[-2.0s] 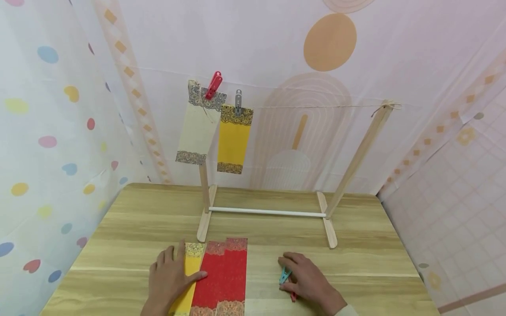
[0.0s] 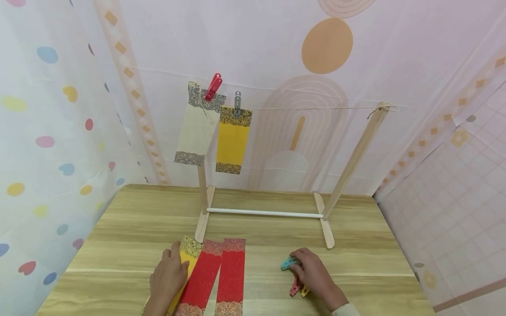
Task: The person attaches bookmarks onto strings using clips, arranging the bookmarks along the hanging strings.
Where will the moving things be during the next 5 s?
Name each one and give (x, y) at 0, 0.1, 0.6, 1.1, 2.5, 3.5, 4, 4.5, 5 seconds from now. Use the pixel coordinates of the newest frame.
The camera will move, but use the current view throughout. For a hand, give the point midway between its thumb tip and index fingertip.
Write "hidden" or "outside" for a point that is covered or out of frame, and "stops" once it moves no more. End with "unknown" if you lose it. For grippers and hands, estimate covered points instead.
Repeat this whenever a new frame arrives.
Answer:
yellow bookmark: (184, 270) (185, 270) (180, 268) (187, 258) (218, 230) (234, 209) (245, 196) (251, 186) (254, 174)
light blue clip: (289, 263) (290, 262) (292, 258) (292, 252) (297, 207) (295, 181) (293, 164) (289, 151) (284, 137)
left hand: (173, 251) (171, 250) (166, 249) (173, 237) (200, 205) (217, 184) (227, 172) (232, 163) (235, 152)
right hand: (278, 259) (279, 258) (283, 251) (285, 243) (292, 201) (290, 175) (289, 159) (286, 146) (281, 132)

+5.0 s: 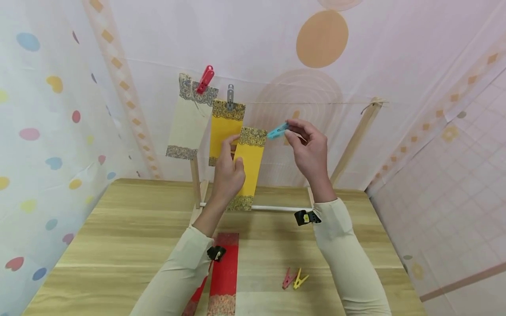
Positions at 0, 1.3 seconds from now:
yellow bookmark: (247, 169) (250, 146)
light blue clip: (277, 132) (272, 98)
left hand: (228, 147) (228, 125)
right hand: (274, 127) (268, 95)

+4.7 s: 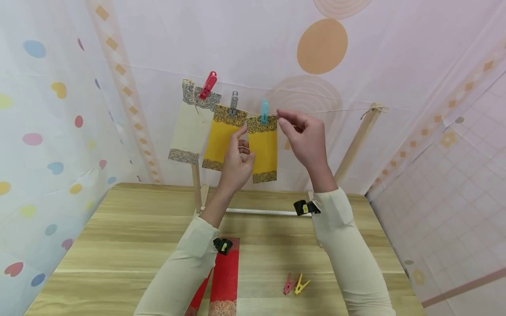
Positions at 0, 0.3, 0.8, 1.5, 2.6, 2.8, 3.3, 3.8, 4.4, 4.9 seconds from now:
red bookmark: (201, 289) (201, 289) (201, 289) (201, 289) (201, 289) (201, 289) (203, 278) (199, 279) stops
red bookmark: (225, 277) (225, 277) (225, 277) (225, 277) (225, 277) (225, 277) (225, 277) (222, 275) (215, 271) (215, 271)
red clip: (289, 284) (289, 284) (289, 284) (289, 284) (289, 284) (287, 284) (286, 280) (285, 277) (284, 272) (288, 266)

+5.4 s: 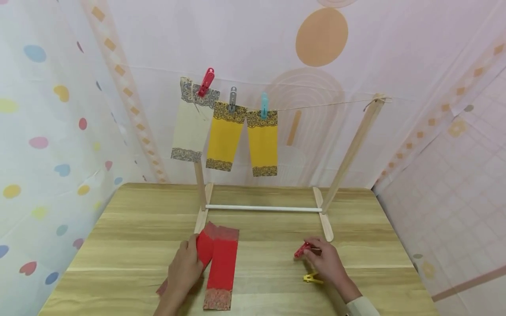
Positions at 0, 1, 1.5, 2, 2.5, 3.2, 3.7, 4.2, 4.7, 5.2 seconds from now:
red bookmark: (201, 254) (216, 230) (233, 217) (245, 206) (255, 198) (265, 183) (269, 175) (273, 167) (275, 163) (277, 159)
red bookmark: (222, 268) (245, 269) stops
red clip: (302, 251) (310, 223) (312, 209) (316, 187) (315, 172) (317, 146) (315, 134) (317, 128) (317, 124) (316, 122)
left hand: (187, 244) (202, 222) (217, 211) (228, 199) (239, 190) (246, 175) (250, 167) (253, 160) (255, 156) (256, 154)
right hand: (291, 244) (301, 219) (303, 205) (308, 184) (308, 168) (310, 143) (308, 130) (309, 124) (310, 120) (309, 118)

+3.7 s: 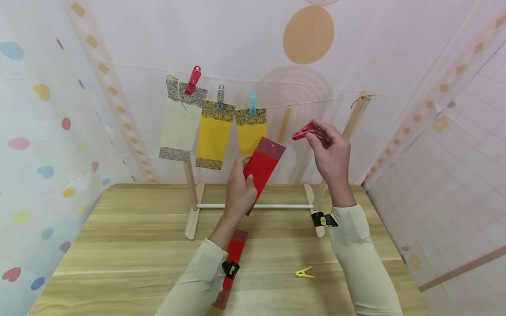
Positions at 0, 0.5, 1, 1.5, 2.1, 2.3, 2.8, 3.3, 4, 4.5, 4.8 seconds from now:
red bookmark: (258, 173) (262, 166) (264, 161) (265, 157) (266, 153) (266, 152) (270, 147) (274, 143) (276, 138) (276, 134) (277, 134)
red clip: (303, 132) (304, 125) (305, 122) (304, 120) (304, 115) (304, 113) (305, 109) (305, 107) (307, 99) stops
left hand: (240, 165) (243, 158) (245, 155) (245, 152) (246, 148) (247, 146) (251, 142) (254, 139) (257, 134) (256, 131) unknown
right hand: (297, 128) (298, 121) (298, 118) (297, 116) (297, 111) (298, 110) (298, 106) (297, 104) (300, 96) stops

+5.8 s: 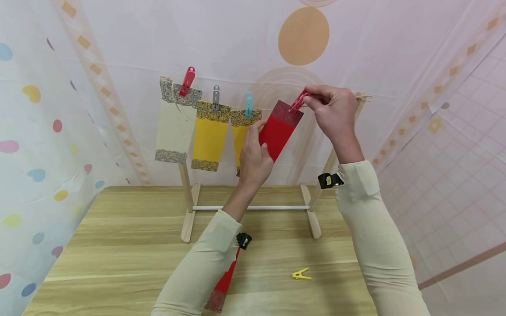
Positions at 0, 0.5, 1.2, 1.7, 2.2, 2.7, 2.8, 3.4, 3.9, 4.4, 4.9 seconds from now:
red bookmark: (274, 137) (274, 139) (274, 142) (278, 145) (289, 143) stops
red bookmark: (229, 274) (229, 274) (229, 274) (229, 274) (229, 274) (229, 274) (229, 274) (229, 274) (229, 274) (229, 274) (221, 263)
red clip: (299, 101) (297, 105) (295, 111) (296, 110) (296, 105) stops
left hand: (254, 133) (254, 135) (255, 139) (258, 141) (256, 150) (236, 168) (233, 173) (225, 209) (218, 240) (220, 254) (215, 260)
right hand: (292, 92) (290, 98) (287, 103) (288, 103) (294, 116) (284, 158) (283, 168) (275, 220) (280, 263) (286, 274) (291, 274)

